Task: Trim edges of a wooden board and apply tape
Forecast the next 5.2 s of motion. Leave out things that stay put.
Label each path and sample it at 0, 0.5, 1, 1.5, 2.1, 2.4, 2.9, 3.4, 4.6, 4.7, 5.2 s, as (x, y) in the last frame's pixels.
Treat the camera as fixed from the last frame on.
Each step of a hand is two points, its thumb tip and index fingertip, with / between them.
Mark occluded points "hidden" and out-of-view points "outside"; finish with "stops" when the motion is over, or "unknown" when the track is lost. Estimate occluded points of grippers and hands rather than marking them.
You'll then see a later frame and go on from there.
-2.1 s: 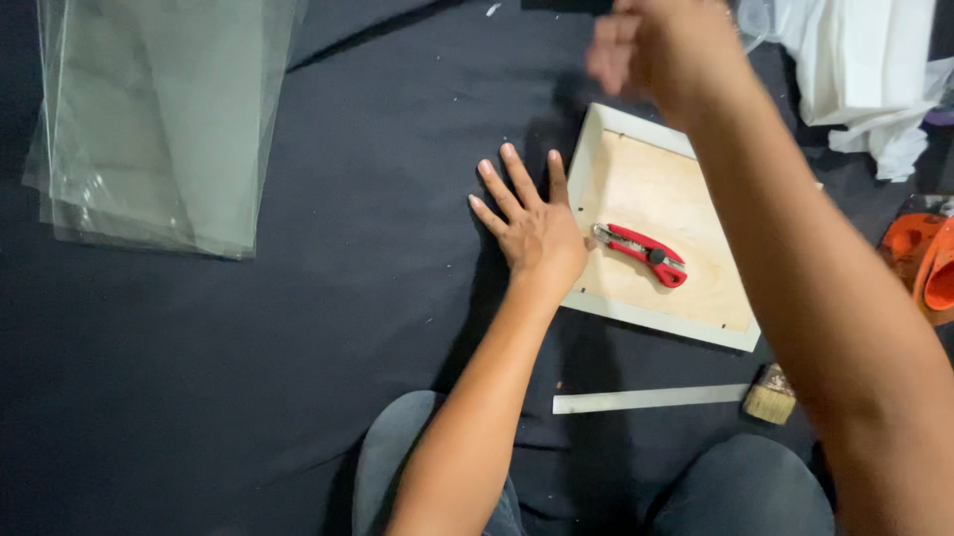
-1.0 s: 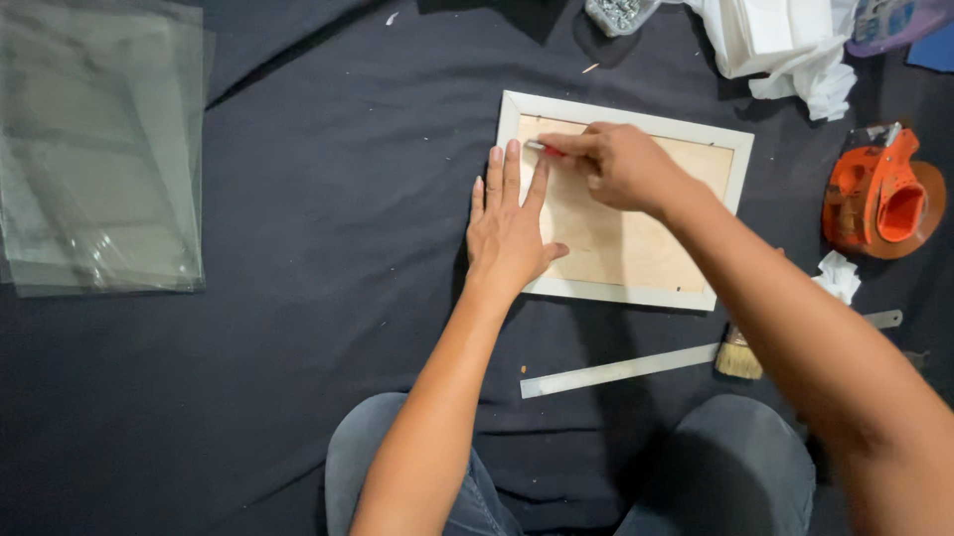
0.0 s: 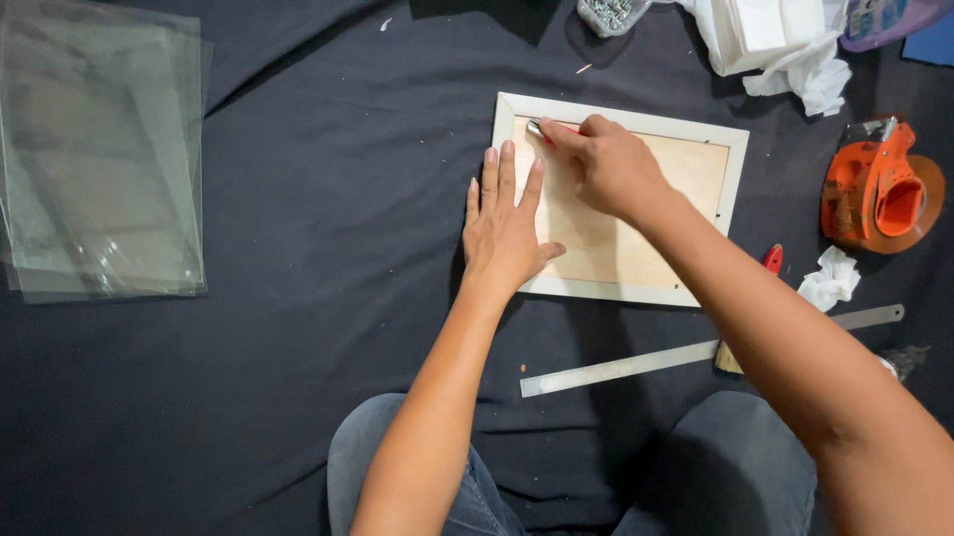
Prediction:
red utility knife: (552, 132) (703, 145) (736, 152) (726, 158) (720, 166) (761, 234) (717, 266) (746, 233) (714, 268) (712, 269) (701, 235)
left hand: (561, 252)/(537, 162) (603, 257)/(576, 182) (602, 262)/(603, 198) (602, 263)/(601, 197) (602, 262)/(602, 197) (597, 225)/(581, 180) (587, 239)/(569, 179) (585, 240)/(567, 179) (656, 297)/(646, 243) (659, 303)/(646, 241) (643, 324)/(651, 239)
right hand: (572, 160)/(545, 127) (718, 169)/(699, 132) (757, 158)/(732, 145) (748, 170)/(722, 146) (713, 194)/(707, 157) (771, 216)/(777, 190) (722, 250)/(724, 229) (690, 243)/(753, 230) (723, 238)/(719, 229) (722, 239)/(717, 230) (696, 240)/(710, 218)

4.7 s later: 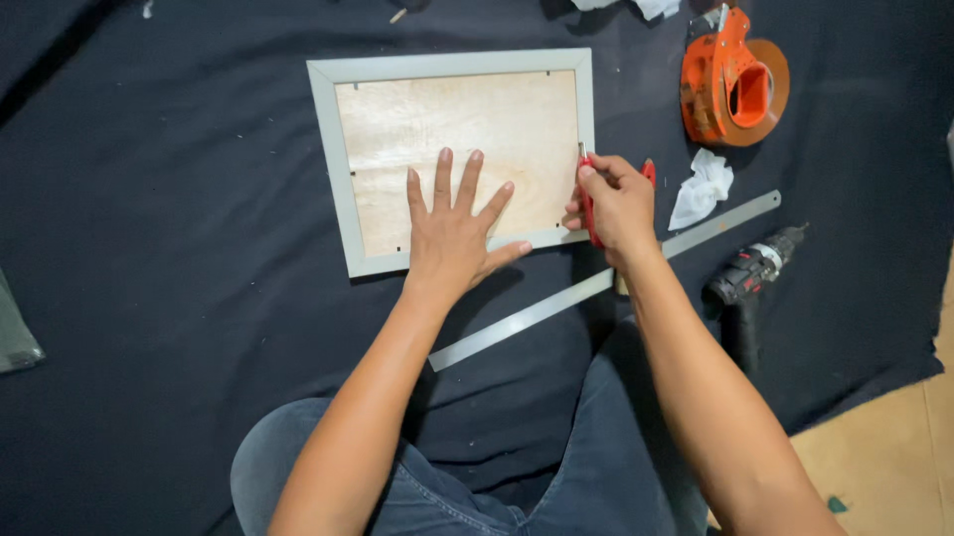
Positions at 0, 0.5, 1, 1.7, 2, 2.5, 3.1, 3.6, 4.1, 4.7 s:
red utility knife: (589, 199) (573, 168) (589, 226) (494, 305) (485, 329) (513, 309) stops
red-tipped wooden paintbrush: (626, 274) (626, 274) (626, 274) (626, 274) (626, 274) (648, 236) (641, 230) (652, 218) (637, 210) (527, 79)
left hand: (533, 248)/(510, 187) (526, 273)/(513, 185) (510, 262)/(515, 183) (358, 177)/(320, 173) (356, 176)/(322, 180) (360, 179)/(322, 184) (349, 170)/(324, 180) (350, 169)/(320, 182) (352, 173)/(325, 177) (337, 204)/(321, 185)
right hand: (586, 168)/(583, 159) (564, 174)/(574, 149) (576, 230)/(584, 221) (489, 322)/(481, 293) (496, 344)/(481, 321) (623, 242)/(660, 223) (621, 238)/(657, 225) (642, 204)/(656, 230) (649, 193)/(651, 204) (538, 60)/(536, 53)

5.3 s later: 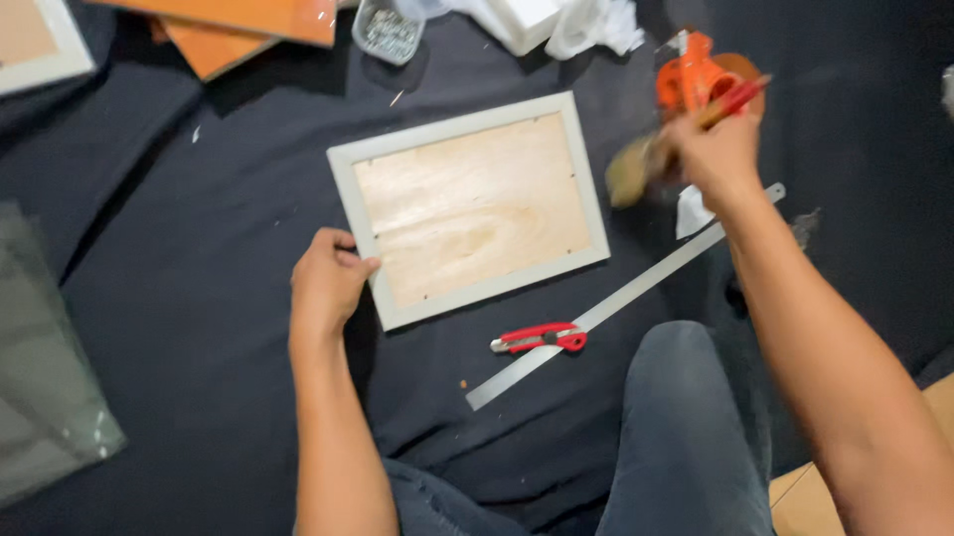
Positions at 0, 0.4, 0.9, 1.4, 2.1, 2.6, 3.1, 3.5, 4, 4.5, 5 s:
red-tipped wooden paintbrush: (674, 143) (645, 225) stops
orange tape dispenser with brown tape: (704, 77) (704, 77) (719, 64) (600, 231) (578, 230) (556, 273) (510, 305) (503, 311) (492, 305) stops
left hand: (373, 263)/(352, 247) (375, 240)/(352, 247) (366, 236)/(345, 245) (493, 248)/(483, 219) (513, 245)/(485, 204) (470, 277)/(481, 275) (441, 296)/(440, 301) (379, 311)/(381, 312) (380, 315)/(376, 307) (386, 314)/(386, 317) (381, 314)/(381, 320)
right hand: (678, 129)/(724, 80) (657, 168)/(691, 152) (711, 99)/(734, 83) (623, 259)/(611, 224) (578, 252)/(594, 220) (560, 273)/(577, 259) (517, 333)/(520, 276) (527, 333)/(504, 281) (538, 313)/(491, 273) (533, 315)/(490, 272) (531, 319)/(484, 271)

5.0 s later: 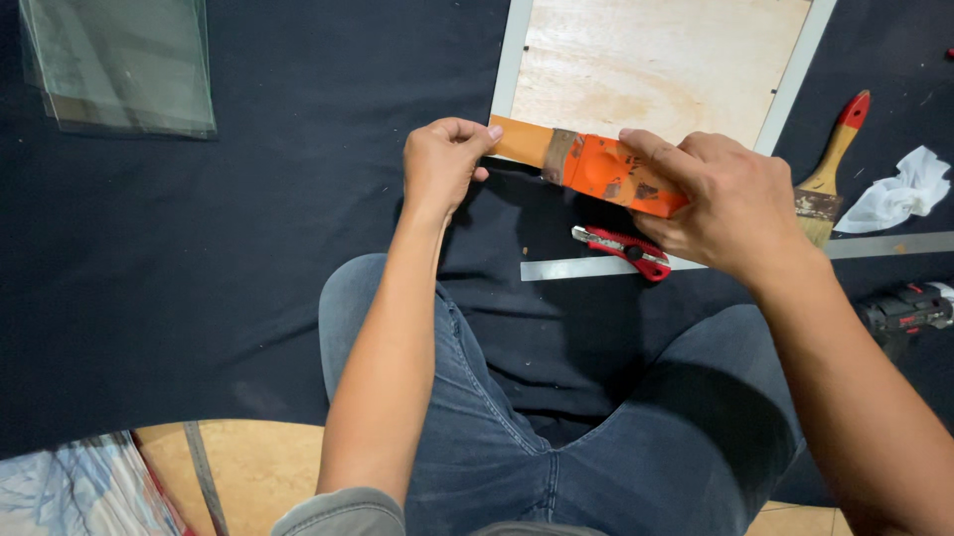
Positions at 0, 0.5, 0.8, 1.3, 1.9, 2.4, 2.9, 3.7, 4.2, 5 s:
red-tipped wooden paintbrush: (823, 182) (823, 182) (823, 182) (823, 182) (823, 182) (823, 182) (823, 182) (823, 182) (823, 182) (846, 170)
orange tape dispenser with brown tape: (616, 171) (607, 170) (605, 167) (593, 164) (592, 160) (587, 160) (584, 160) (584, 156) (616, 162) (616, 162)
left hand: (498, 128)/(494, 137) (493, 137)/(493, 137) (489, 141)/(468, 110) (488, 139)/(463, 112) (485, 141)/(467, 113) (486, 143)/(468, 109) (487, 141)/(468, 105) (567, 210)/(538, 122) (568, 209)/(535, 120) (561, 206)/(533, 121)
right hand: (645, 212)/(632, 133) (631, 214)/(622, 130) (633, 209)/(623, 131) (618, 197)/(604, 121) (614, 188)/(602, 118) (611, 188)/(600, 121) (606, 188)/(598, 120) (608, 194)/(594, 116) (808, 154)/(811, 141) (736, 184)/(767, 177)

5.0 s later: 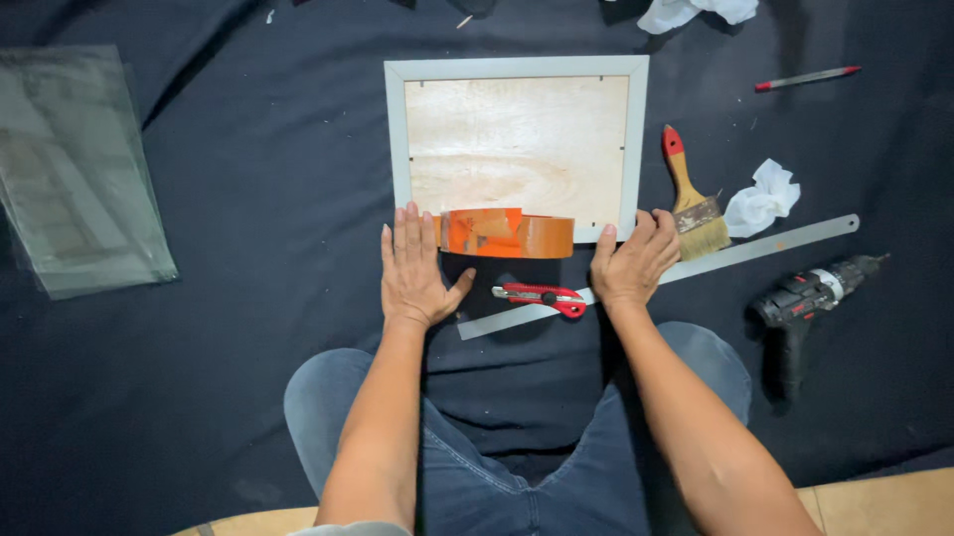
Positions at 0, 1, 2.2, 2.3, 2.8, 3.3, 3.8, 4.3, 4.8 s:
red-tipped wooden paintbrush: (690, 203) (705, 189) stops
orange tape dispenser with brown tape: (502, 234) (502, 234) (669, 247) (700, 232) (687, 232) (676, 232) (674, 232) (672, 231) (666, 230)
right hand: (611, 227)/(637, 215) (526, 223)/(590, 154) (714, 277)/(665, 246) (751, 265)/(698, 233) (727, 264)/(676, 230) (708, 265)/(663, 228) (714, 273)/(663, 233) (710, 268)/(659, 231) (695, 263)/(655, 236)

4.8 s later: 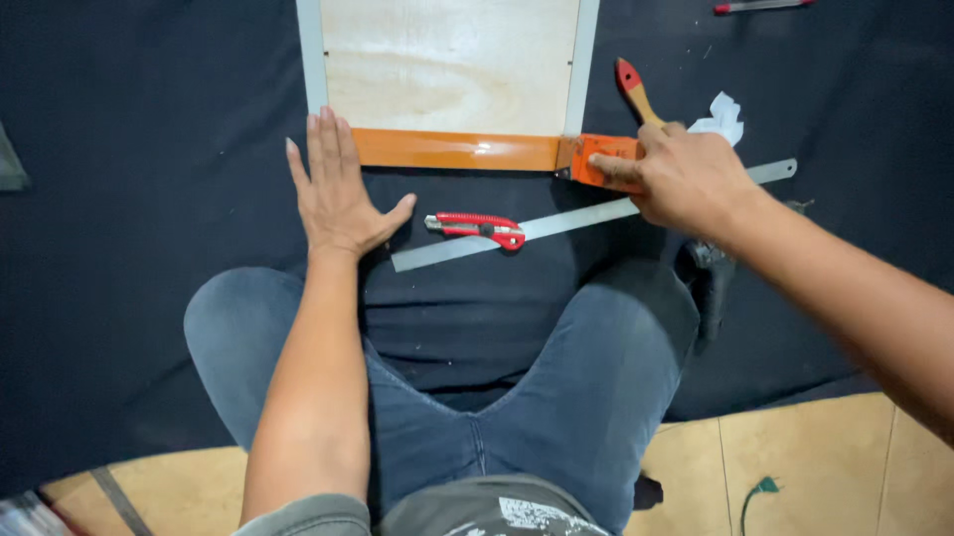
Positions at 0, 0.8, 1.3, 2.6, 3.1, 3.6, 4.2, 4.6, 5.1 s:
red-tipped wooden paintbrush: (645, 112) (645, 112) (663, 102) (746, 99) stops
orange tape dispenser with brown tape: (608, 162) (634, 164) (634, 164) (641, 155) (633, 154) (631, 152) (630, 151) (617, 147) (681, 84)
left hand: (413, 193)/(343, 116) (574, 211)/(558, 128) (574, 210)/(562, 126) (570, 212)/(555, 128) (571, 213)/(555, 128) (566, 218)/(598, 148) (566, 218)/(597, 147) (567, 216)/(594, 144) (576, 208)/(551, 115)
right hand: (633, 196)/(595, 165) (723, 68)/(716, 38) (655, 129)/(674, 121) (660, 184)/(618, 138) (653, 187)/(610, 142) (646, 187)/(610, 142) (647, 188)/(608, 140) (631, 171)/(603, 134) (671, 115)/(686, 52)

